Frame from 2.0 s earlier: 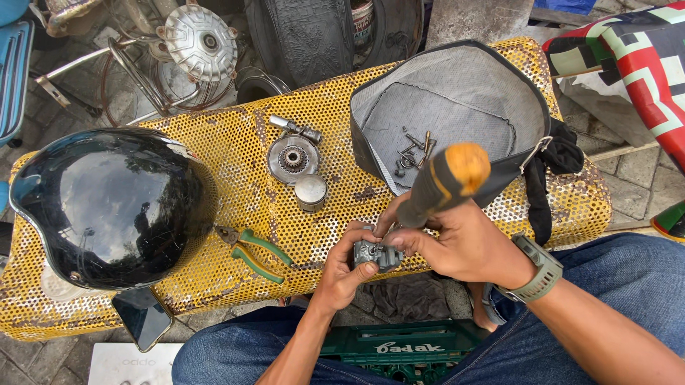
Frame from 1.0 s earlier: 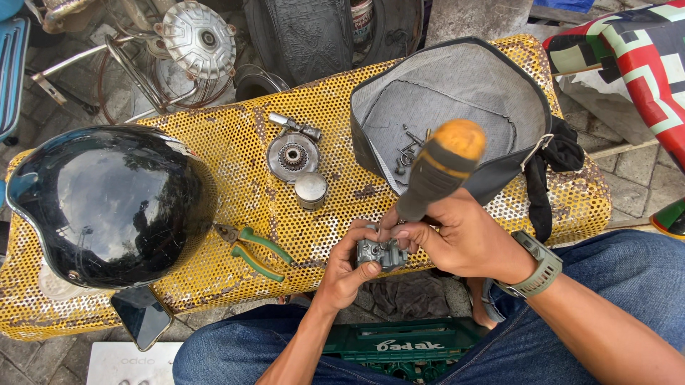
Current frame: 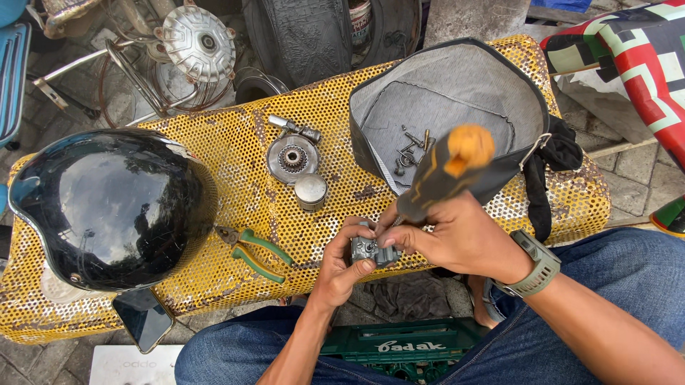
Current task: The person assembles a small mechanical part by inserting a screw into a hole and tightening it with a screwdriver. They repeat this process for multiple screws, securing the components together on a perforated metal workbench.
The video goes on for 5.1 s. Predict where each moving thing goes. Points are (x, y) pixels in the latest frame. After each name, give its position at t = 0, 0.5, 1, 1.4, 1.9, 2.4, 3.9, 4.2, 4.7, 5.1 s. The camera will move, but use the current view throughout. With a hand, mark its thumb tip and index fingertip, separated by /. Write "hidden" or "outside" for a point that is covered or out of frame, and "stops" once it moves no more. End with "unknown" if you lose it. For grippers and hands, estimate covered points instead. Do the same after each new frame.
orange and black screwdriver: (433, 185) (418, 159) (428, 178) (394, 182) (409, 176) (428, 181) (453, 180) (455, 175) (429, 66) (401, 106)
gray metal carburetor body: (374, 251) (378, 251) (374, 251) (370, 250) (372, 252) (370, 251) (363, 238) (360, 230) (345, 217) (346, 216)
left hand: (372, 259)/(369, 236) (374, 261)/(372, 239) (373, 259)/(370, 237) (373, 259)/(370, 238) (374, 265)/(370, 243) (375, 264)/(370, 239) (374, 255)/(362, 231) (372, 247)/(356, 220) (365, 232)/(340, 208) (357, 234)/(340, 217)
right hand: (386, 233)/(374, 221) (387, 219)/(374, 215) (386, 229)/(379, 226) (385, 226)/(376, 228) (385, 224)/(377, 225) (388, 225)/(376, 220) (379, 223)/(388, 223) (377, 215)/(380, 213) (452, 128)/(434, 126) (415, 152)/(426, 149)

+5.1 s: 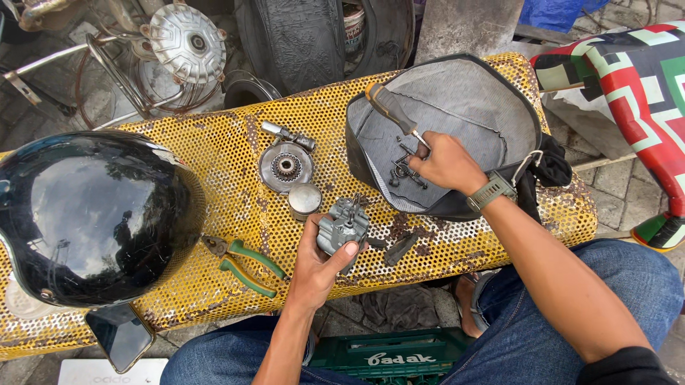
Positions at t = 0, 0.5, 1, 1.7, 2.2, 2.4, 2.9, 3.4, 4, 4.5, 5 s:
orange and black screwdriver: (398, 115) (377, 130) (375, 135) (373, 128) (372, 132) (367, 138) (374, 137) (358, 153) (492, 107) (492, 115) (485, 114)
gray metal carburetor body: (344, 227) (334, 222) (341, 227) (356, 234) (353, 233) (352, 233) (352, 234) (356, 236) stops
small metal screw: hidden hidden hidden (368, 196) (368, 198) (368, 199) (361, 197) (363, 202) (366, 211) stops
left hand: (356, 246)/(337, 228) (365, 246)/(297, 192) (370, 252)/(315, 196) (381, 266)/(339, 203) (377, 261)/(339, 200) (376, 259)/(338, 199) (374, 261)/(337, 202) (375, 263)/(341, 202) (382, 276)/(341, 201) stops
right hand: (412, 161)/(422, 159) (391, 182)/(403, 172) (389, 184)/(402, 176) (380, 200)/(403, 198) (379, 202)/(404, 198) (379, 206)/(401, 203) (373, 203)/(397, 203) (374, 205)/(385, 208) (430, 160)/(412, 171) (424, 162)/(410, 174) (413, 169)/(403, 168)

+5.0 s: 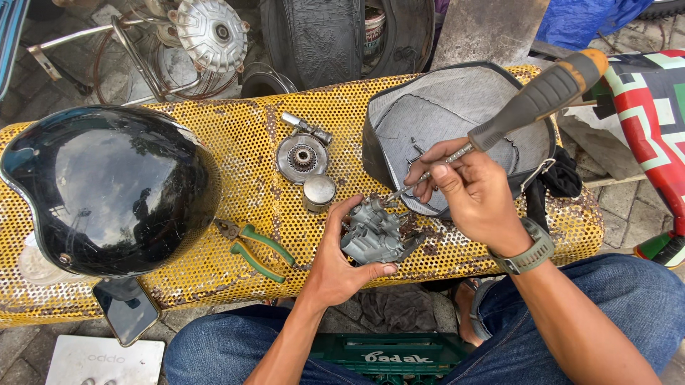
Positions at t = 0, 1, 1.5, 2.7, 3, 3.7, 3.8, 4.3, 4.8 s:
orange and black screwdriver: (510, 117) (498, 112) (479, 101) (498, 122) (499, 125) (516, 96) (515, 87) (512, 100) (533, 90)
gray metal carburetor body: (372, 232) (380, 235) (383, 239) (379, 234) (382, 235) (376, 233) (376, 233) (394, 249) (400, 255)
left hand: (397, 271)/(360, 198) (402, 277)/(365, 201) (408, 281)/(372, 205) (403, 273)/(365, 200) (405, 272)/(366, 202) (398, 268)/(356, 200) (397, 272)/(359, 199) (416, 297)/(388, 218) (419, 293)/(394, 215)
right hand: (434, 165)/(424, 164) (422, 174)/(420, 169) (418, 177)/(412, 166) (419, 176)/(412, 174) (422, 174)/(421, 176) (448, 152)/(449, 180) (453, 147)/(454, 166) (451, 162)/(439, 159) (516, 118)/(495, 98)

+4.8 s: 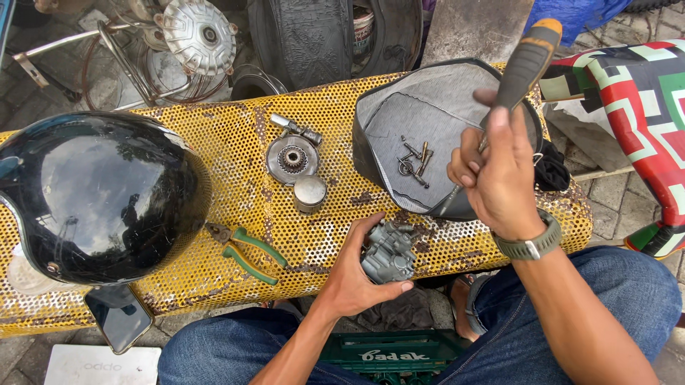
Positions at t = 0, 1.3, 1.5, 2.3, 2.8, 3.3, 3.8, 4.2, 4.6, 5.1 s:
orange and black screwdriver: (514, 86) (531, 182) (528, 185) (532, 165) (444, 139) (439, 158) (439, 132) (430, 139) stops
gray metal carburetor body: (389, 252) (397, 278) (395, 277) (390, 259) (359, 229) (359, 226) (353, 223) (353, 224) (353, 224) (357, 218)
left hand: (408, 290)/(383, 213) (402, 313)/(412, 235) (403, 312)/(410, 234) (408, 291)/(390, 218) (384, 270)/(346, 202) (378, 244)/(349, 199) (375, 242)/(336, 194) (378, 243)/(339, 197) (376, 242)/(339, 197) (379, 234)/(346, 197)
right hand: (498, 114)/(477, 94) (579, 207)/(482, 224) (573, 218)/(476, 227) (562, 182)/(479, 186) (441, 149)/(450, 132) (454, 156)/(451, 147) (452, 139)/(448, 127) (406, 171)/(399, 165) (458, 128)/(442, 128) (451, 147)/(439, 153)

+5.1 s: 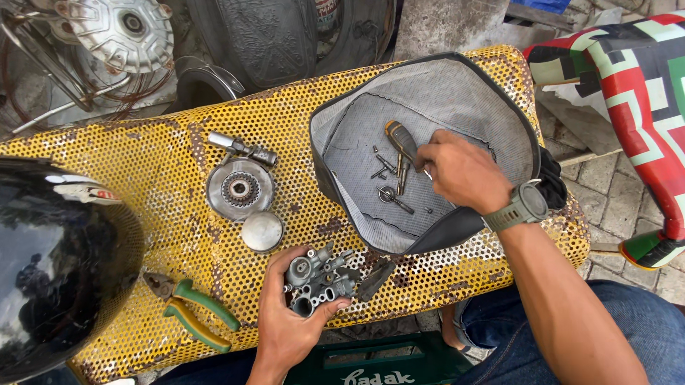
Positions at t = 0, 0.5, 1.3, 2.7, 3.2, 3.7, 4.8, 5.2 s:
gray metal carburetor body: (319, 279) (326, 274) (310, 296) (318, 305) stops
small round metal cap: (386, 194) (386, 194) (386, 194) (386, 194) (386, 194) (386, 194) (324, 258) (308, 288)
small round brass-centered diaphragm: hidden hidden hidden (304, 293) (303, 293) (315, 280) (311, 280) hidden
left hand: (346, 300)/(304, 250) (353, 291)/(314, 244) (338, 310)/(295, 264) (347, 327)/(315, 268) (351, 327)/(317, 267) (353, 325)/(317, 262) (351, 327)/(311, 259) (351, 327)/(310, 258)
right hand: (432, 165)/(419, 170) (390, 198)/(377, 181) (324, 185)/(313, 173) (317, 301)/(295, 282) (316, 299)/(306, 289) (321, 289)/(302, 273) (317, 273)/(319, 266) (317, 309)/(304, 308)

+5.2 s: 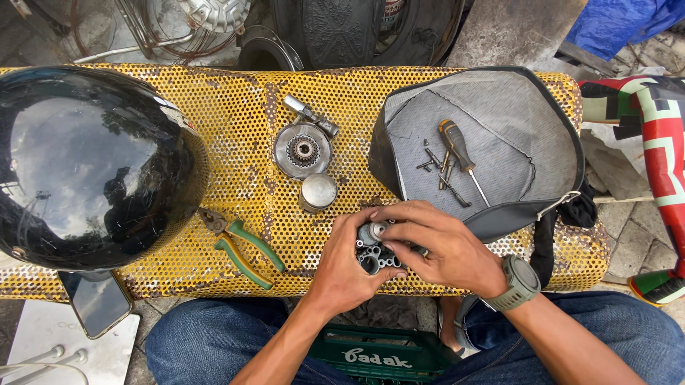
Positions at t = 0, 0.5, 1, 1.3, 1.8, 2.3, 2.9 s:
gray metal carburetor body: (378, 248) (380, 241) (380, 243) (373, 241) (375, 239) (382, 230) (386, 225)
small round metal cap: (378, 230) (376, 227) (377, 229) (368, 224) (370, 223) (375, 215) (381, 210)
left hand: (405, 274)/(376, 210) (403, 271)/(374, 213) (405, 273)/(381, 224) (400, 263)/(372, 219) (401, 262)/(374, 218) (405, 251)/(378, 210) (410, 245)/(382, 206)
right hand: (389, 245)/(380, 241) (466, 160)/(460, 155) (437, 137)/(437, 143) (445, 169)/(442, 174) (480, 158)/(470, 156) (479, 206)/(483, 176) (478, 193)/(483, 201)

